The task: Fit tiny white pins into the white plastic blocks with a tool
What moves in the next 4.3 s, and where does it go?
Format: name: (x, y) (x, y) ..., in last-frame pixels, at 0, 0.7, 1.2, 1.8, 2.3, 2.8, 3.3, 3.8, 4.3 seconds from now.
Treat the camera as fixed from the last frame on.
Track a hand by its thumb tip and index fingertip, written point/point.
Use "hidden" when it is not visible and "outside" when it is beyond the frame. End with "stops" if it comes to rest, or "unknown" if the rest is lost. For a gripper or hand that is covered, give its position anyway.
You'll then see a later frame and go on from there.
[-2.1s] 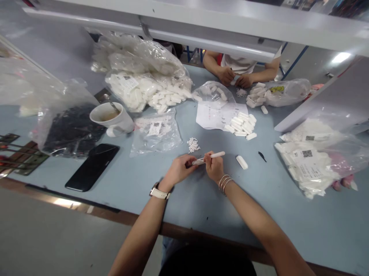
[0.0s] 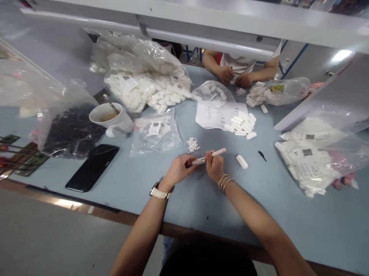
white-handled pointed tool: (216, 154) (214, 152) (215, 154) (226, 149) (227, 147) (214, 151) (204, 164) (248, 142) (255, 166)
white plastic block: (198, 162) (198, 162) (199, 162) (199, 162) (199, 163) (199, 162) (195, 157) (241, 138) (247, 143)
left hand: (196, 165)/(196, 163) (196, 165)/(196, 163) (195, 165)/(196, 163) (195, 165)/(196, 163) (195, 166)/(194, 163) (195, 165)/(195, 159) (192, 160)/(191, 150) (193, 161)/(194, 159) (194, 161)/(194, 160)
right hand: (207, 153)/(203, 160) (205, 153)/(203, 159) (206, 153)/(203, 161) (222, 146)/(212, 155) (225, 142)/(215, 151) (208, 147)/(204, 148) (194, 159)/(198, 158) (242, 136)/(244, 136) (242, 161)/(249, 163)

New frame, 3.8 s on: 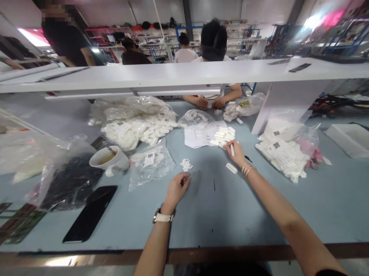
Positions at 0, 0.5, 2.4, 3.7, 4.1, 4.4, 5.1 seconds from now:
white-handled pointed tool: (232, 149) (244, 168) (208, 178) (208, 182) (208, 183) stops
white plastic block: (231, 168) (231, 168) (199, 180) (198, 175) (199, 177) stops
left hand: (189, 179)/(190, 177) (189, 179)/(190, 178) (182, 174)/(181, 173) (188, 175)/(190, 177) (192, 176)/(194, 177) (192, 176)/(195, 177) (195, 177)/(193, 176)
right hand: (225, 146)/(228, 145) (232, 167)/(238, 167) (201, 171)/(205, 175) (197, 179)/(197, 177) (197, 181)/(197, 178) (198, 181)/(198, 179) (196, 179)/(193, 179)

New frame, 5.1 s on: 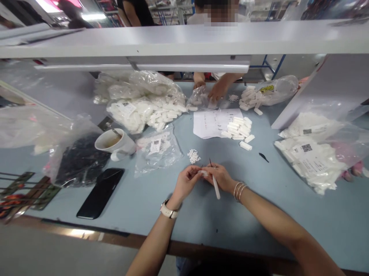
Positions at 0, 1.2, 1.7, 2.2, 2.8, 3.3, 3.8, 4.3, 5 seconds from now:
left hand: (203, 172)/(201, 171) (187, 166)/(190, 164) (191, 165)/(194, 165) (192, 166)/(194, 167) (198, 170)/(199, 171) (199, 172)/(201, 172) (199, 172)/(201, 173) (200, 173)/(199, 171) (191, 167)/(193, 168)

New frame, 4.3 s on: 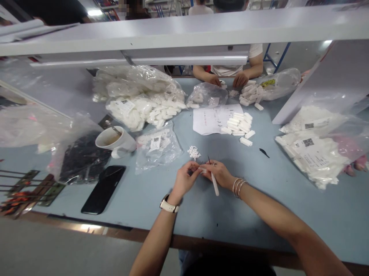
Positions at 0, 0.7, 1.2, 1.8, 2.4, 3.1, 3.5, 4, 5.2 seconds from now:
left hand: (200, 169)/(199, 167) (192, 164)/(193, 164) (200, 169)/(201, 169) (200, 168)/(201, 168) (198, 168)/(199, 168) (199, 168)/(199, 169) (200, 169)/(198, 167) (190, 164)/(192, 163) (199, 168)/(201, 167)

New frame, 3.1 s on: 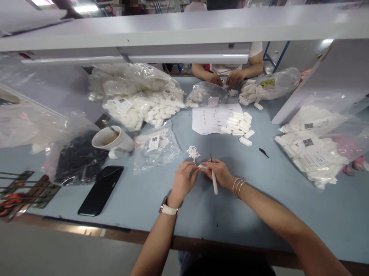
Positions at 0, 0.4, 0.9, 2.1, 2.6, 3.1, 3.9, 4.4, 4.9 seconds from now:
left hand: (198, 168)/(199, 169) (200, 169)/(198, 167) (190, 164)/(192, 163) (198, 168)/(200, 168) (200, 168)/(198, 165) (192, 163)/(195, 161) (198, 168)/(197, 168) stops
right hand: (203, 170)/(200, 166) (202, 171)/(199, 167) (202, 170)/(200, 165) (202, 169)/(200, 166) (202, 170)/(199, 166) (202, 171)/(199, 166) (203, 170)/(204, 171) stops

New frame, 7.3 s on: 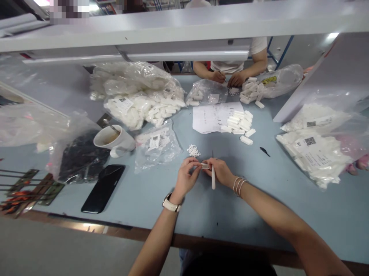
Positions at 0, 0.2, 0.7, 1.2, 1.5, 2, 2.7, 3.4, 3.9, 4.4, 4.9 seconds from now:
left hand: (200, 166)/(202, 166) (200, 166)/(203, 166) (201, 167)/(201, 165) (200, 165)/(199, 161) (192, 163)/(196, 159) (193, 161)/(195, 162) (194, 162)/(195, 165) (201, 168)/(203, 167) (201, 168)/(203, 167) (202, 168)/(200, 165) (200, 165)/(199, 164)
right hand: (204, 170)/(209, 170) (205, 170)/(209, 171) (204, 170)/(208, 172) (204, 169)/(207, 172) (202, 172)/(202, 169) (202, 172)/(202, 168) (204, 171)/(206, 170) (204, 168)/(208, 172) (205, 168)/(203, 169) (205, 170)/(201, 171) (204, 169)/(211, 172)

